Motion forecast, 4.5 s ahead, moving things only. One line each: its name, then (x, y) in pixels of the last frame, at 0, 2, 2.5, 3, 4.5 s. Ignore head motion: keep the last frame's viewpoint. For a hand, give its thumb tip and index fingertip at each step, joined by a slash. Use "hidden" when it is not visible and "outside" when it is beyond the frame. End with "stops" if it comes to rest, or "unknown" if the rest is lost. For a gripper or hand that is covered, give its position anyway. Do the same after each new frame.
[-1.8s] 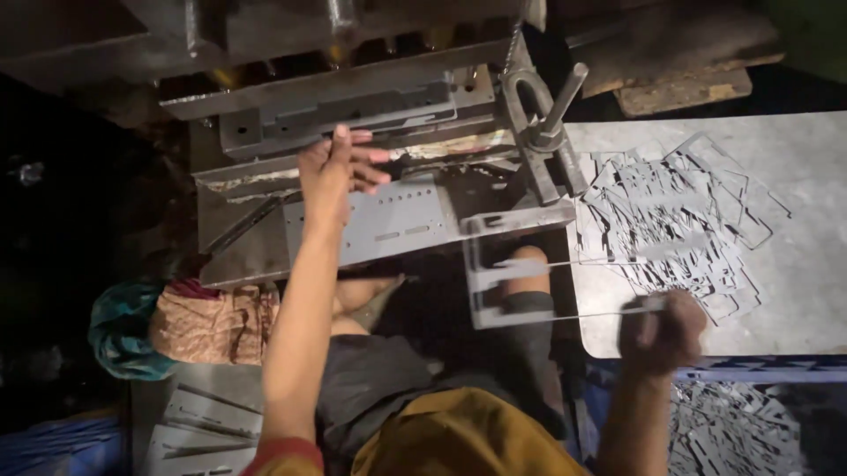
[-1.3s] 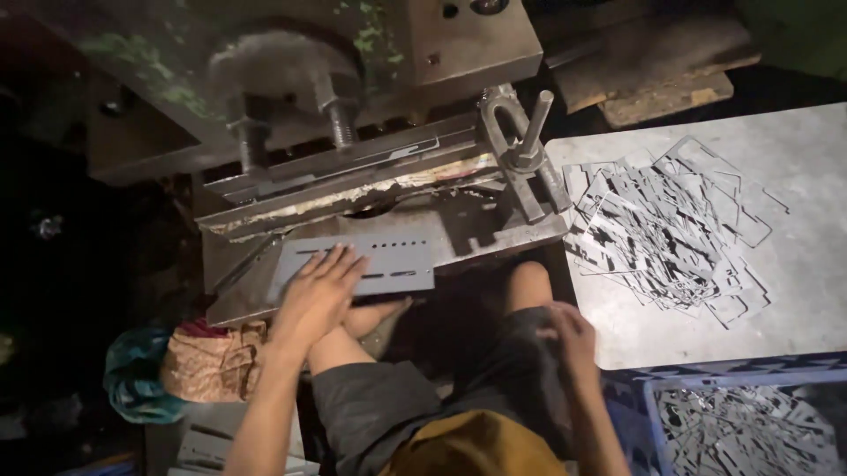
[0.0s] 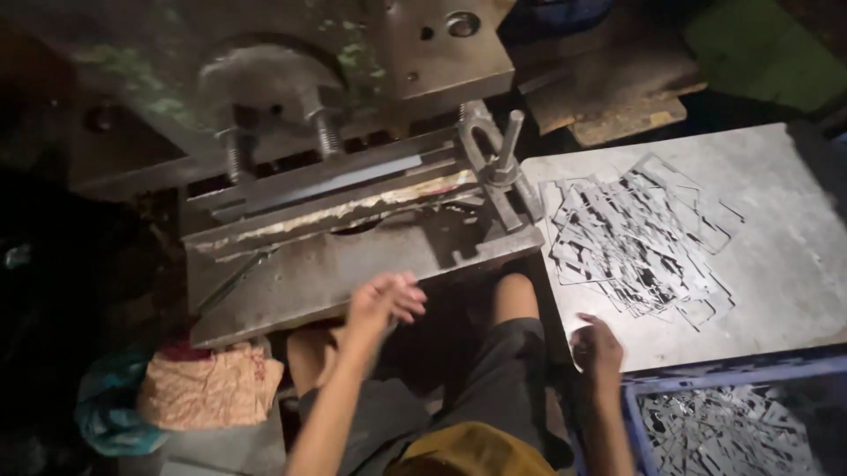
perforated grey metal sheet: (324, 185) (324, 185) (401, 332) (442, 348) (327, 182)
perforated grey metal sheet: hidden hidden (263, 262) (325, 180) (438, 350)
right hand: (597, 319)/(580, 318) (380, 262)/(369, 266) (467, 317)/(458, 336) (513, 337)/(498, 349) (502, 343)/(498, 361)

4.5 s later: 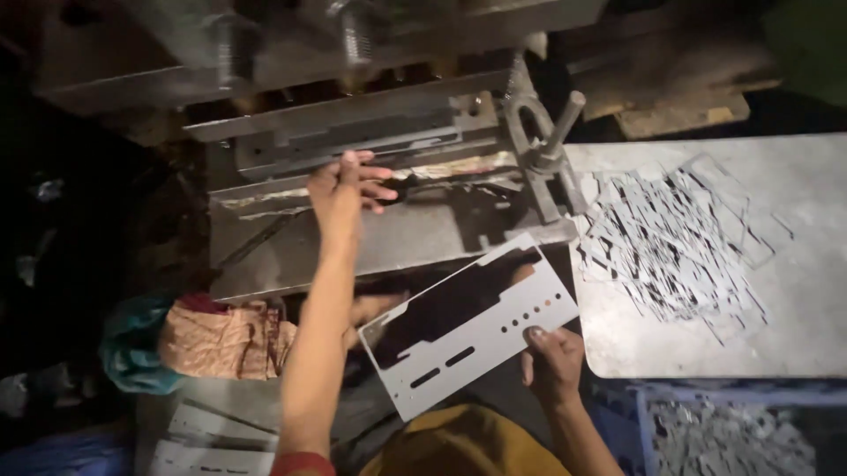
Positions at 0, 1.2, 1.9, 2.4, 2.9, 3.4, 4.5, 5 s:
perforated grey metal sheet: (371, 139) (429, 274) hidden hidden hidden hidden hidden hidden
perforated grey metal sheet: (468, 325) (353, 136) (363, 145) (363, 145) (477, 232) (761, 243) hidden hidden
pile of metal scrap frames: (675, 245) (675, 245) (675, 245) (675, 245) (675, 245) (675, 245) (770, 472) outside
left hand: (351, 152)/(372, 155) (331, 143)/(350, 148) (417, 245)/(428, 250) (436, 342)/(443, 336) (428, 350)/(433, 347) (410, 356)/(412, 345) (394, 347)/(399, 346) unknown
right hand: (535, 327)/(528, 344) (536, 281)/(522, 300) (711, 319)/(695, 326) (442, 247)/(437, 236) (603, 306)/(581, 303) (586, 321)/(592, 308) (714, 338)/(766, 332) (663, 429)/(700, 443)

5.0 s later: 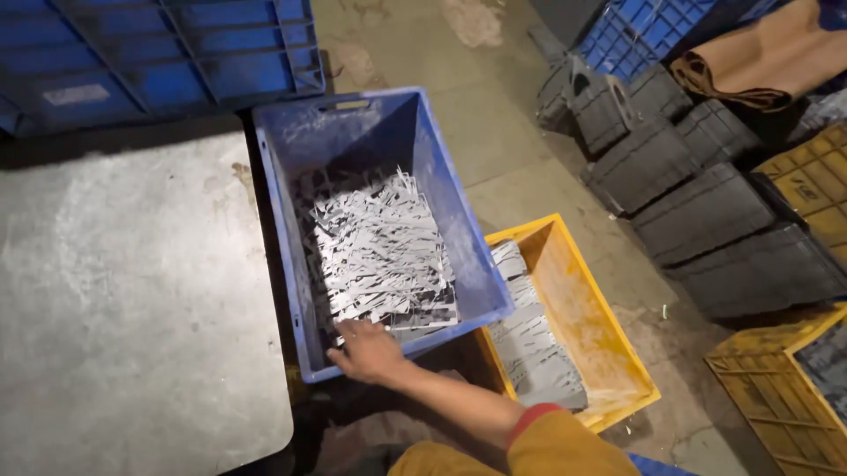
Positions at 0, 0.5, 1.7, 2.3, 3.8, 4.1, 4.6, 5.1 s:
right hand: (331, 355)/(341, 321) (291, 382)/(279, 352) outside outside outside outside outside outside

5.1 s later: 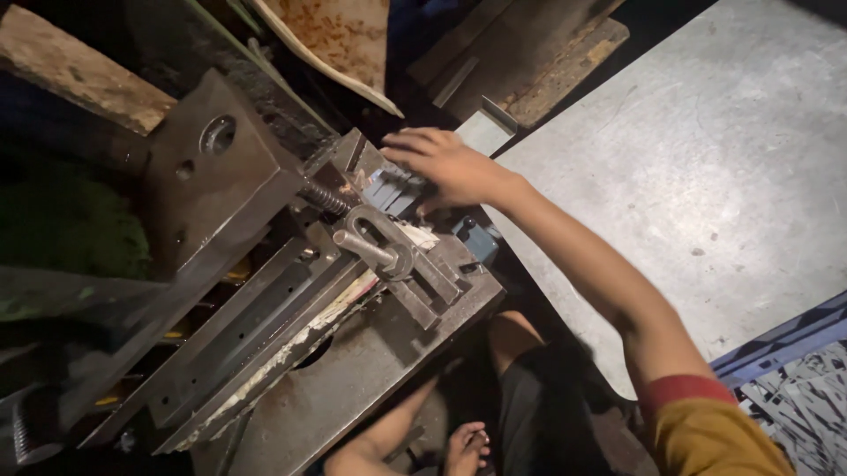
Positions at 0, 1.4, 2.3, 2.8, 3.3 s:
stack of punched metal strips: (394, 189) (387, 177) (410, 163) (409, 165) (444, 151)
left hand: (484, 432)/(483, 423) (475, 421)/(474, 411) (473, 416)/(472, 410) (476, 411)/(473, 404) unknown
right hand: (426, 217)/(384, 152) (454, 187)/(366, 137) (438, 147)/(431, 133) (461, 187)/(387, 105) (444, 171)/(401, 139)

